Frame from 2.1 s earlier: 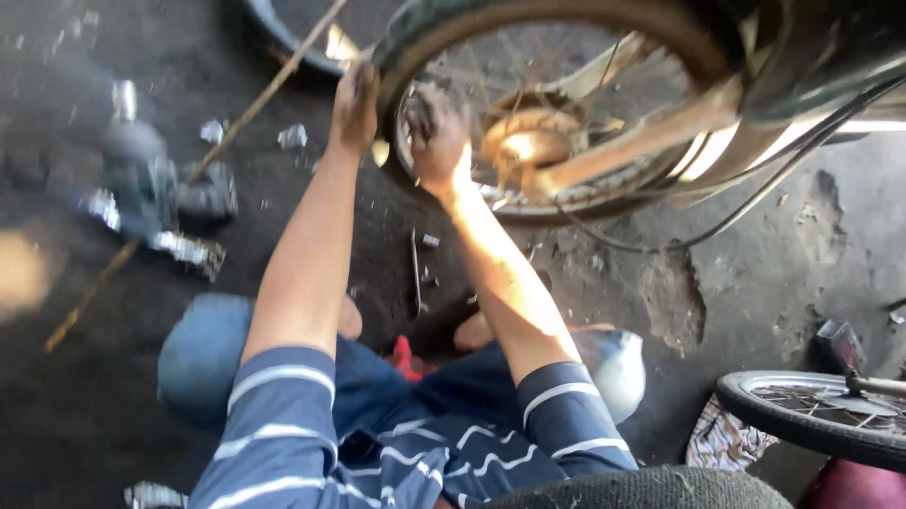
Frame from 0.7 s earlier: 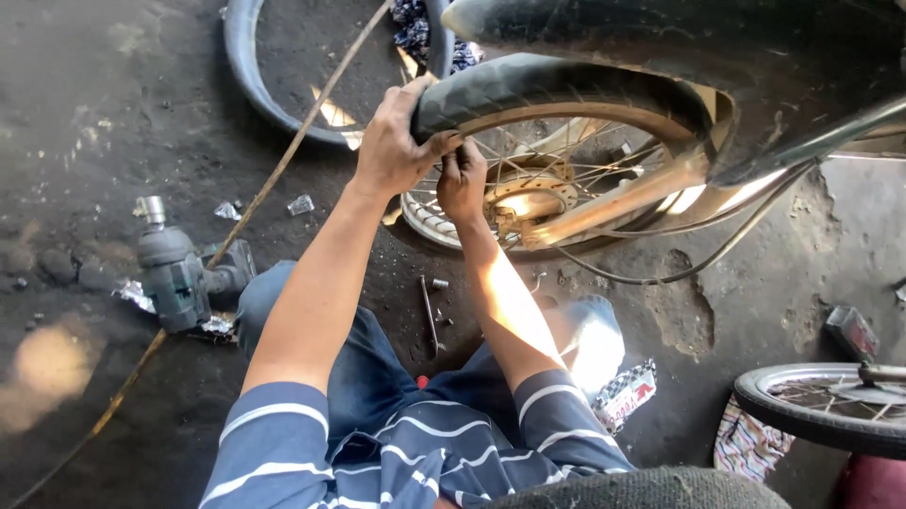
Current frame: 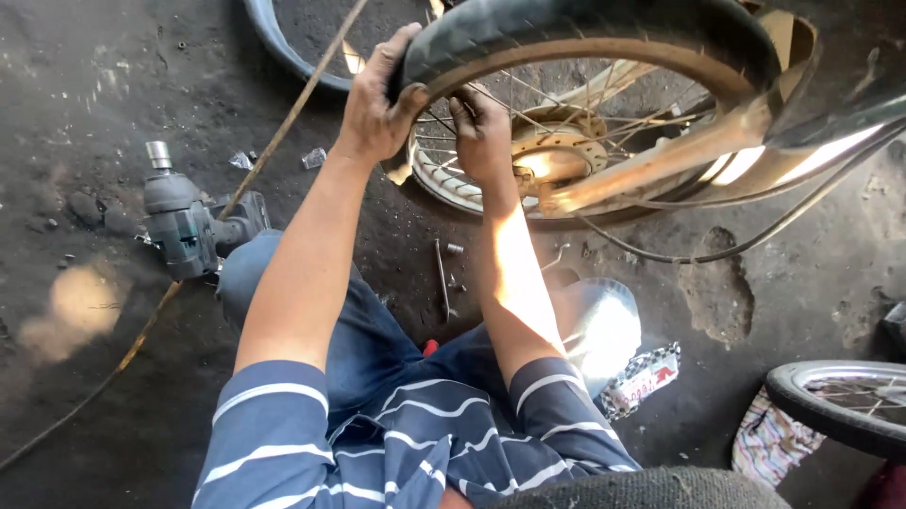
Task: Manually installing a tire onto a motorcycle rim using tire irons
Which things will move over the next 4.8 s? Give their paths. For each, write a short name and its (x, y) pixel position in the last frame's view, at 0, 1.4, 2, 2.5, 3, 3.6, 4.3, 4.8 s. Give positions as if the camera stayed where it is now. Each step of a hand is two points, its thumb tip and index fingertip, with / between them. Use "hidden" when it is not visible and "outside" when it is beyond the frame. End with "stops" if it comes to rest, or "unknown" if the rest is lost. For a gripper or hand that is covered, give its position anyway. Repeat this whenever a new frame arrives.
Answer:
spoked motorcycle wheel with black tire: (573, 110) (580, 98) (564, 94) (574, 98) (560, 100) (575, 92) (566, 95) (561, 94)
left hand: (419, 94)/(416, 22) (477, 21)/(448, 16) outside outside/(437, 24) (388, 8)/(380, 60) outside (375, 16)/(390, 71) (372, 94)/(385, 77)
right hand: (451, 98)/(441, 80) (412, 108)/(434, 122) (559, 7)/(540, 7) (561, 11)/(559, 18) outside/(549, 36) outside outside/(568, 45) (437, 46)/(435, 63)

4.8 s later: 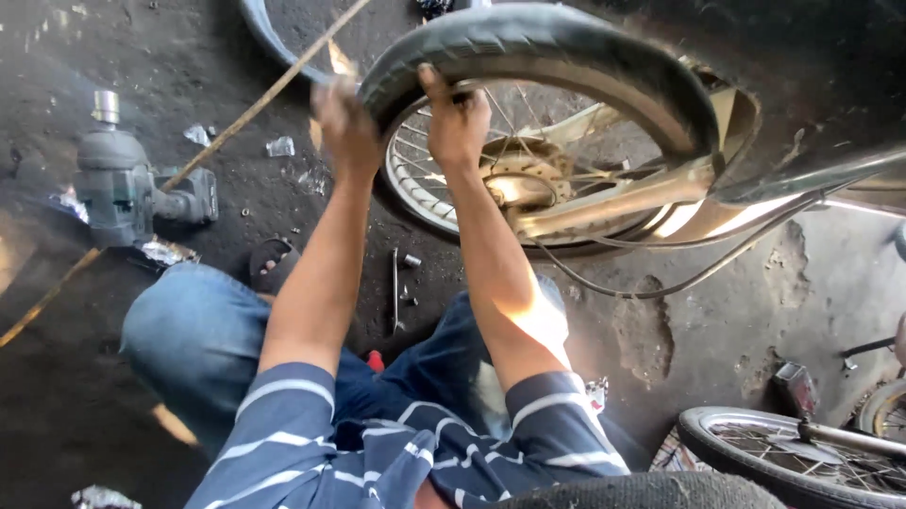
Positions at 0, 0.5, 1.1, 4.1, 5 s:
spoked motorcycle wheel with black tire: (535, 130) (547, 126) (545, 123) (495, 135) (536, 128)
straight steel tire iron: (395, 288) (395, 288) (395, 288) (386, 263) (433, 178)
right hand: (430, 64)/(424, 80) (400, 72)/(406, 79) (424, 143)/(428, 126) (456, 117)/(456, 105) (515, 59)/(523, 24)

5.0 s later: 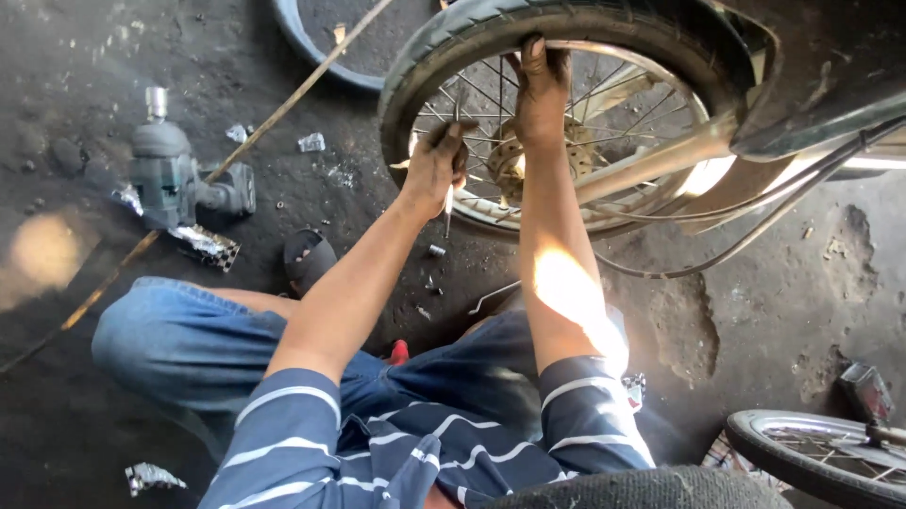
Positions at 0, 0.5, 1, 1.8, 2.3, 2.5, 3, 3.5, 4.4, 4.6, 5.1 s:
spoked motorcycle wheel with black tire: (559, 113) (555, 103) (562, 98) (572, 97) (567, 100) (567, 102) (572, 99) (581, 104) stops
straight steel tire iron: (453, 163) (481, 117) (544, 112) (516, 89) (538, 92) (557, 118) (476, 27) (507, 116) (543, 121) (472, 125) (415, 106)
left hand: (458, 128)/(475, 126) (461, 101)/(462, 72) (485, 137)/(496, 154) (486, 109)/(493, 104) (502, 91)/(497, 54) (501, 110)/(498, 105) (417, 53)/(415, 48) (462, 121)/(469, 117) (477, 165)/(473, 150) (420, 146)/(422, 121) (383, 128)/(384, 125)
right hand: (534, 43)/(543, 10) (563, 39)/(570, 8) (524, 40)/(548, 18) (563, 31)/(591, 6) (596, 42)/(608, 26) (587, 37)/(602, 15) (574, 7)/outside (630, 39)/(655, 41) (508, 38)/(497, 16) (495, 26)/(508, 6) (563, 14)/(548, 10)

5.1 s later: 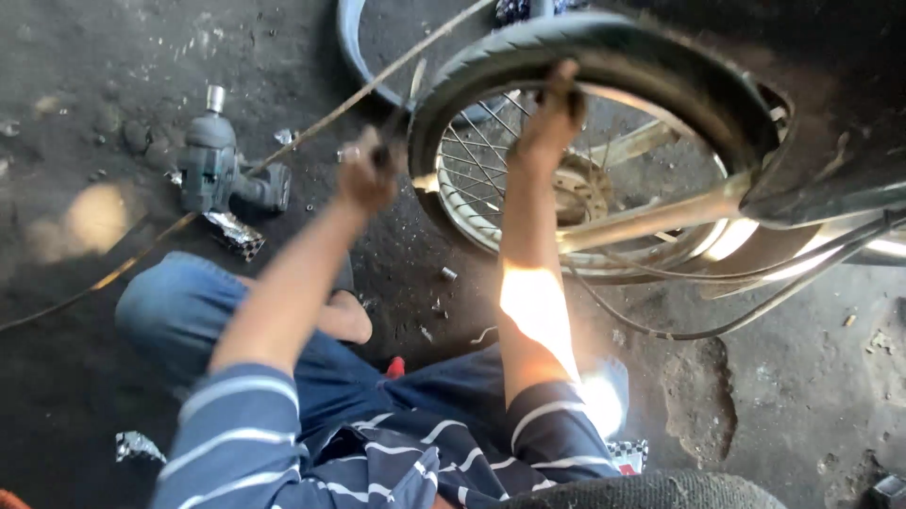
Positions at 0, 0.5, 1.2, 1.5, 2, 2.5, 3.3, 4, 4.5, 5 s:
spoked motorcycle wheel with black tire: (587, 144) (586, 149) (590, 149) (586, 147) (583, 145) (592, 148) (581, 156) (592, 156) (596, 160) (588, 166)
straight steel tire iron: (396, 127) (496, 155) (511, 172) (479, 180) (364, 67) (505, 178) (515, 182) (417, 130) (398, 156) (397, 239)
left hand: (392, 147)/(398, 145) (500, 142)/(511, 142) (511, 137)/(516, 137) (483, 192)/(478, 179) (382, 86)/(358, 77) (519, 151)/(528, 136) (511, 135)/(515, 130) (423, 145)/(434, 103) (398, 168)/(392, 178) (401, 128)/(405, 111)
right hand: (573, 63)/(565, 58) (558, 120)/(551, 99) (577, 96)/(539, 63) (521, 84)/(506, 69) (510, 60)/(495, 58) (596, 88)/(604, 72) (558, 82)/(571, 64) (507, 67)/(526, 58) (502, 68)/(511, 63) (459, 113)/(482, 105)

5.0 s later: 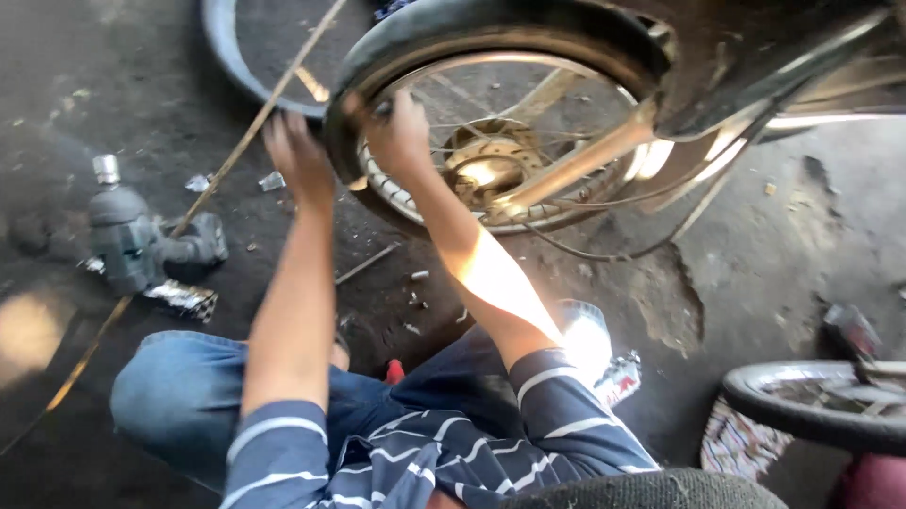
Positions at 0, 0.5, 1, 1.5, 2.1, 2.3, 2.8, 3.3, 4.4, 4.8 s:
spoked motorcycle wheel with black tire: (498, 120) (475, 110) (467, 109) (466, 114) (472, 110) (482, 106) (478, 109) (466, 111) (477, 127) (501, 119)
straight steel tire iron: (362, 264) (362, 264) (362, 264) (362, 264) (362, 264) (362, 264) (362, 264) (362, 264) (362, 264) (358, 246)
left hand: (304, 136)/(302, 118) (359, 19)/(375, 25) (417, 7)/(383, 33) outside outside outside/(375, 25) (355, 29)/(342, 50) outside/(381, 38) (291, 183)/(279, 181) (349, 261)/(343, 255)
right hand: (356, 105)/(377, 89) (506, 54)/(518, 39) (457, 19)/(463, 16) (472, 101)/(504, 98) (488, 45)/(486, 45) (482, 35)/(487, 30) (410, 30)/(438, 19) (336, 152)/(380, 115) (323, 132)/(356, 107) (332, 196)/(366, 156)

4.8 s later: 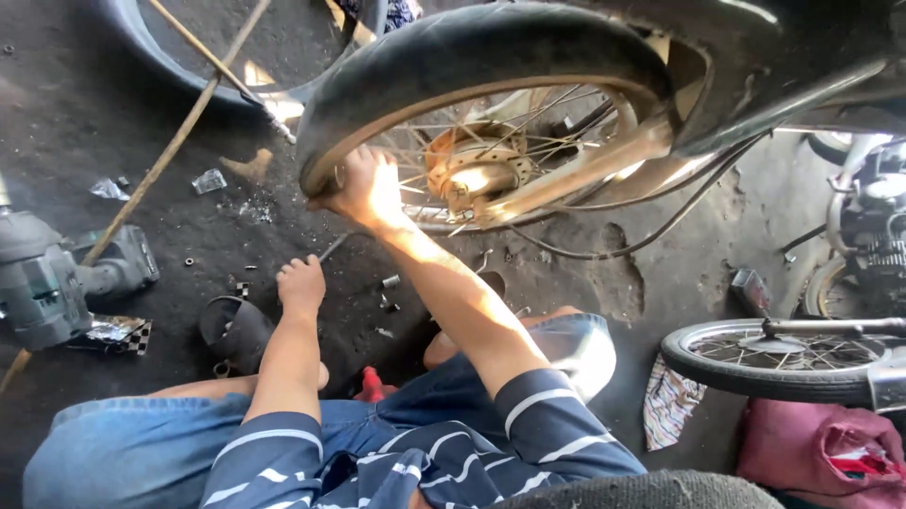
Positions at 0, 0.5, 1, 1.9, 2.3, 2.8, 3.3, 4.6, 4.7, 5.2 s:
straight steel tire iron: (326, 254) (392, 236) (518, 155) (494, 167) (475, 231) (334, 120) (437, 207) (484, 147) (493, 156) (439, 199)
left hand: (310, 268)/(302, 262) (359, 181)/(360, 162) (466, 127)/(457, 87) (449, 178)/(453, 171) (409, 217)/(392, 181) (202, 77)/(183, 69) (392, 174)/(393, 181) (421, 121)/(419, 106) (424, 131)/(425, 129) (397, 196)/(417, 206)
right hand: (304, 208)/(340, 161) (562, 107)/(562, 94) (554, 61)/(565, 52) (478, 63)/(493, 18) (394, 81)/(414, 41) (405, 69)/(417, 36) (512, 67)/(525, 55) (495, 73)/(416, 72) (467, 70)/(403, 53) (375, 98)/(342, 82)

